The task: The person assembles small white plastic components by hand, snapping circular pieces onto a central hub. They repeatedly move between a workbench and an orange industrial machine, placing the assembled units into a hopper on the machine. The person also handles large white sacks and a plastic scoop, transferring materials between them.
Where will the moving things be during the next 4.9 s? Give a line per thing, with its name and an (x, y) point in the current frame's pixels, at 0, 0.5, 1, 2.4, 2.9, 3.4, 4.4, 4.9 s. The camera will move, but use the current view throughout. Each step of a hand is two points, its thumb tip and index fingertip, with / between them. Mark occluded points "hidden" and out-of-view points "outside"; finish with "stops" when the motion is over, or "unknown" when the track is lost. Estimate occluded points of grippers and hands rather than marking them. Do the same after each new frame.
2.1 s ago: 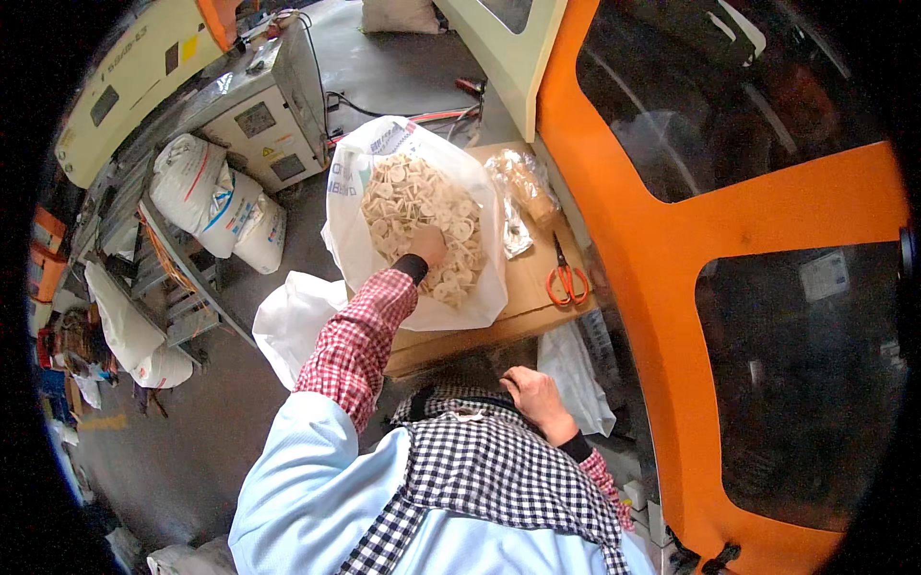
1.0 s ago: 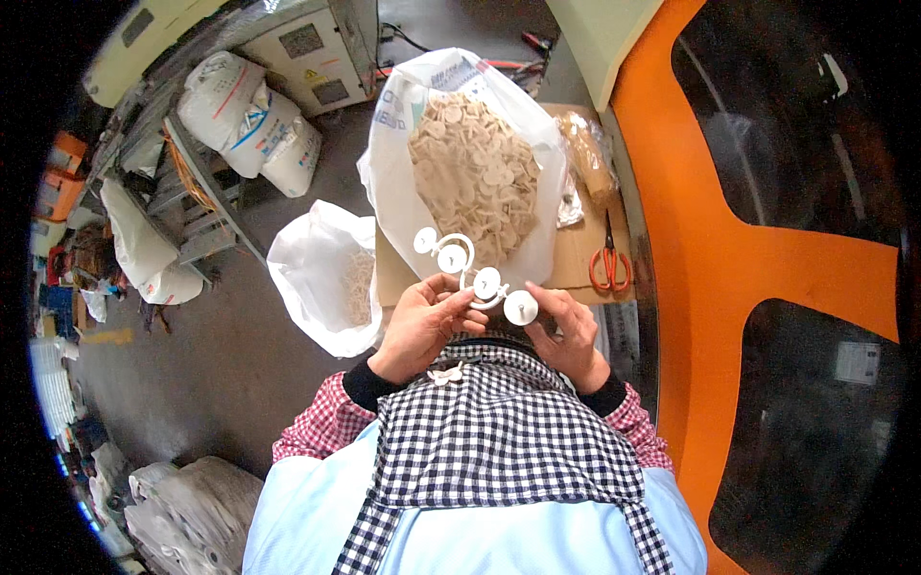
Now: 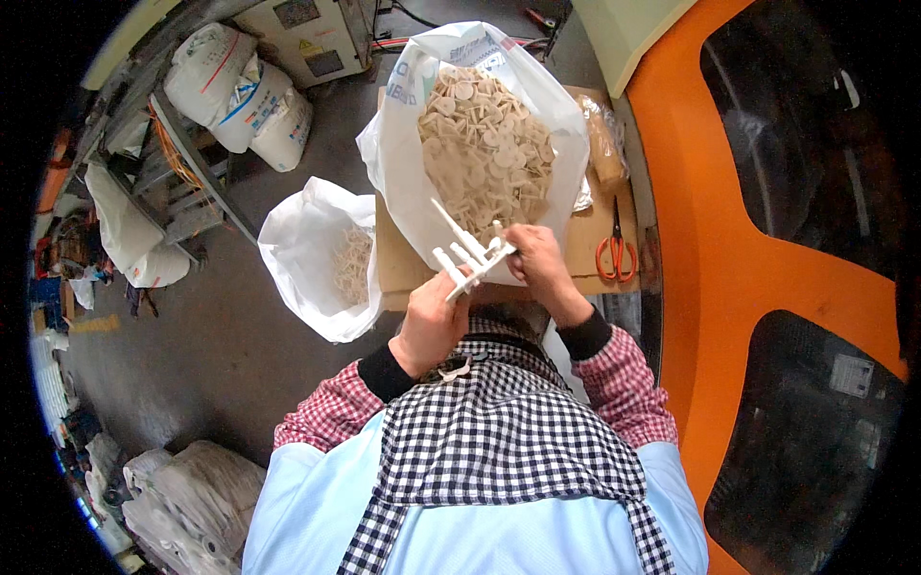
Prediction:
white plastic runner with round discs: (475, 263) (455, 220) (512, 266) (485, 281) (486, 268) (449, 247) (460, 253) (504, 279)
left hand: (469, 286)/(473, 268) (450, 244)/(457, 238) (472, 276)/(490, 258) (473, 279)/(492, 277) (463, 269)/(483, 272) (450, 262)/(458, 255) (441, 275)/(442, 263) (462, 315)/(468, 297)
right hand: (507, 227)/(504, 249) (529, 168)/(534, 172) (509, 268)/(497, 257) (516, 292)/(498, 271) (521, 298)/(502, 276) (508, 277)/(498, 256) (482, 290)/(475, 278) (489, 258)/(486, 280)

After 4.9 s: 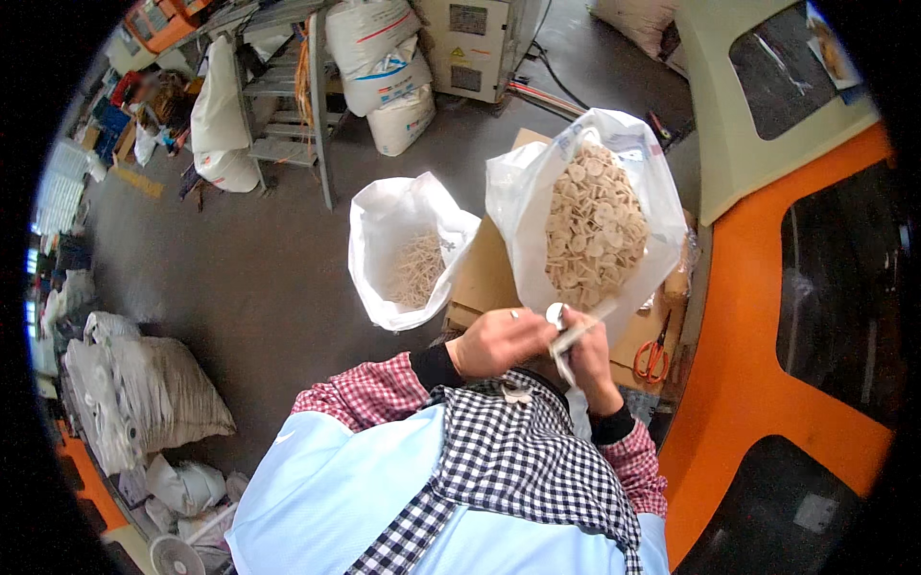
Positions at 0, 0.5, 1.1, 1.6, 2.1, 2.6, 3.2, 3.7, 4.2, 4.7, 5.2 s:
white plastic runner with round discs: (570, 335) (400, 258) hidden hidden hidden hidden hidden hidden hidden hidden hidden
orange sliding machine door with windows: (777, 482) (777, 482) (777, 482) (777, 482) (782, 532) (843, 463) (846, 408) (819, 519) stops
handful of small metal inserts: hidden hidden hidden hidden hidden hidden hidden hidden (658, 533) (662, 524) (652, 514)
left hand: (536, 346)/(551, 333) (388, 283)/(385, 267) (520, 320)/(528, 304) outside outside outside (733, 479)/(747, 464) (714, 510)/(746, 495) (678, 519)/(665, 533) (682, 518)/(668, 530) (662, 515)/(658, 520)
right hand: (569, 312)/(556, 329) (608, 274)/(611, 270) (606, 363)/(608, 358) unknown

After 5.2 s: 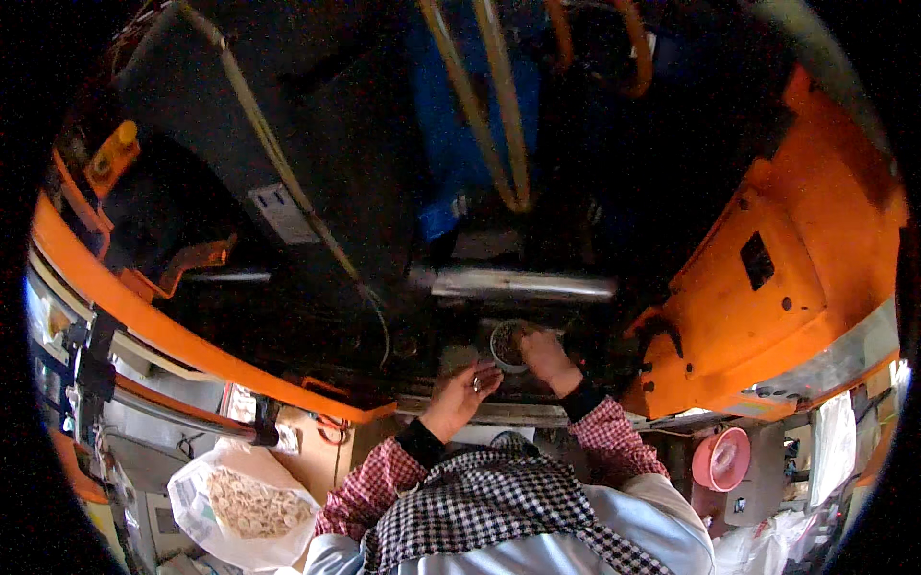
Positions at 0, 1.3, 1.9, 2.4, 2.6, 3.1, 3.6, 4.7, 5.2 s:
white plastic runner with round discs: hidden (418, 80) (431, 74) (507, 327) (506, 335) (497, 331) stops
handful of small metal inserts: (476, 382) (477, 362) hidden hidden hidden (470, 368) hidden hidden (411, 315)
left hand: (476, 367)/(489, 364) (470, 358)/(479, 361) (416, 412)/(427, 417) (448, 416)/(452, 405) (461, 400)/(467, 389) (464, 349)/(471, 356) (422, 353)/(435, 346) (410, 344)/(426, 355) (403, 306)/(412, 310)
right hand: (526, 347)/(521, 338) (485, 354)/(481, 336) (452, 77)/(460, 81) (525, 329)/(529, 324) (529, 338)/(533, 328) (486, 361)/(482, 352) (442, 133)/(448, 136) (448, 134)/(447, 121) (414, 316)/(414, 302)

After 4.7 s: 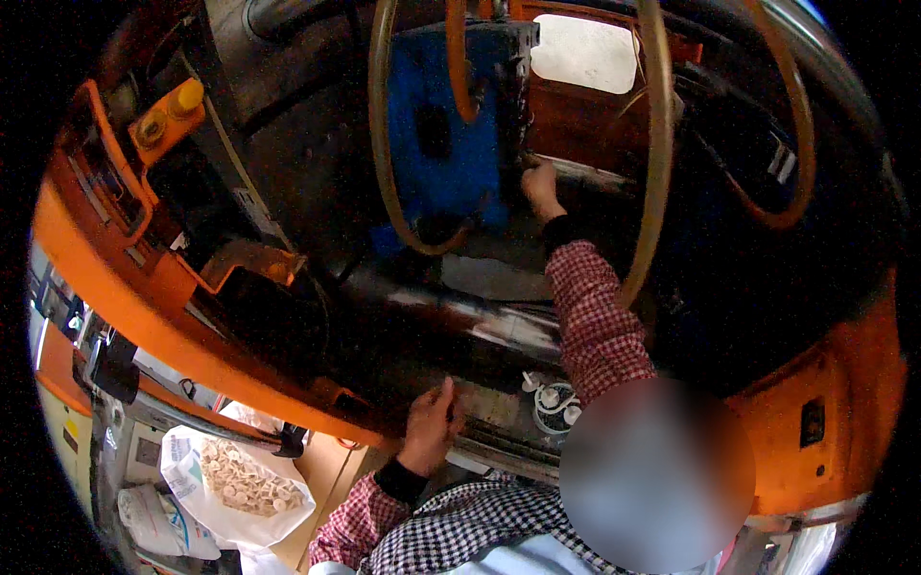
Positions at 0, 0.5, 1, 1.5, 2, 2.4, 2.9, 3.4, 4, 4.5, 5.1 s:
left hand: (453, 386)/(465, 399) (457, 349)/(464, 355) (459, 350)/(468, 359) (469, 369)/(476, 375) (453, 380)/(457, 385) (448, 382)/(456, 385) (448, 357)/(460, 360) (463, 373)/(481, 368) (444, 383)/(462, 383) (443, 370)/(465, 372) (450, 357)/(484, 365)
right hand: (532, 171)/(533, 157) (467, 364)/(470, 349) (476, 362)/(473, 351) (537, 137)/(538, 132) (535, 125)/(543, 117) (526, 130)/(538, 115) (458, 344)/(459, 335) (535, 151)/(538, 148) (518, 113)/(521, 106) (506, 204)/(507, 186) (488, 325)/(486, 317)

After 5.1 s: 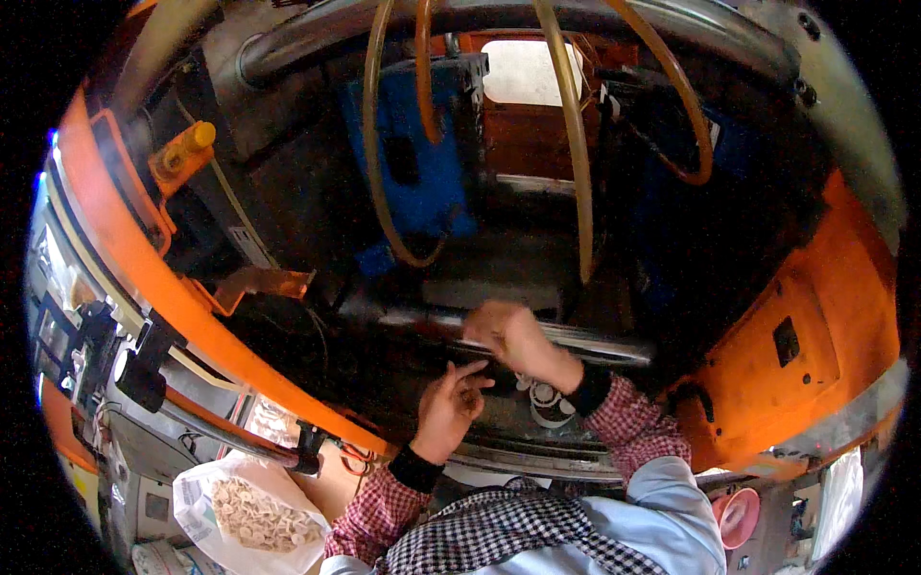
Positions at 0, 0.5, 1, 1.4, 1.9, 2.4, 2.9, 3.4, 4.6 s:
white plastic runner with round discs: (544, 394) (544, 394) (544, 394) (544, 394) (544, 394) (544, 394) (563, 408) (620, 523) (552, 547)
orange sliding machine door with windows: (180, 328) (180, 328) (180, 328) (180, 328) (180, 328) (220, 367) (211, 339) (359, 330) (481, 316)
left hand: (448, 362)/(481, 366) (443, 398)/(469, 404) (440, 397)/(468, 404) (460, 406)/(480, 408) (422, 478)/(432, 468) (282, 437)/(277, 422) (295, 429)/(298, 428) (500, 500)/(501, 505) (520, 572)/(523, 540)
right hand: (479, 327)/(477, 320) (486, 114)/(490, 112) (483, 109)/(487, 105) (490, 132)/(487, 110) (492, 148)/(487, 129) (550, 361)/(557, 341) (602, 415)/(602, 414) (652, 531)/(655, 527) (583, 536)/(574, 534)

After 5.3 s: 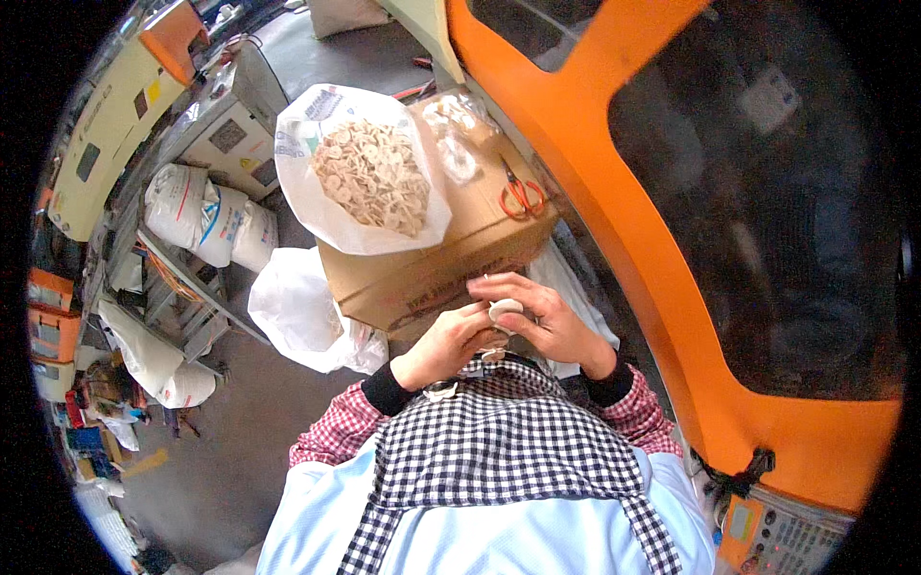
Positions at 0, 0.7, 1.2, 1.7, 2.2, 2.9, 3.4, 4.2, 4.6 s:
white plastic runner with round discs: (499, 328) (391, 248) (322, 208) (330, 199) (332, 187) (345, 185) (365, 216) (380, 191) (387, 179)
left hand: (500, 338)/(509, 318) (389, 265)/(389, 262) (312, 232)/(311, 219) (333, 211)/(335, 206) (330, 196)/(341, 197) (346, 209)/(351, 207) (352, 226)/(353, 218) (360, 236)/(367, 238) (370, 227)/(383, 226)
right hand: (500, 322)/(488, 286) (388, 221)/(380, 187) (384, 172)/(394, 180) (371, 196)/(377, 197) (363, 182)/(349, 167) (348, 166)/(337, 161) (364, 209)/(355, 208) (434, 235)/(439, 219) (405, 196)/(401, 182)

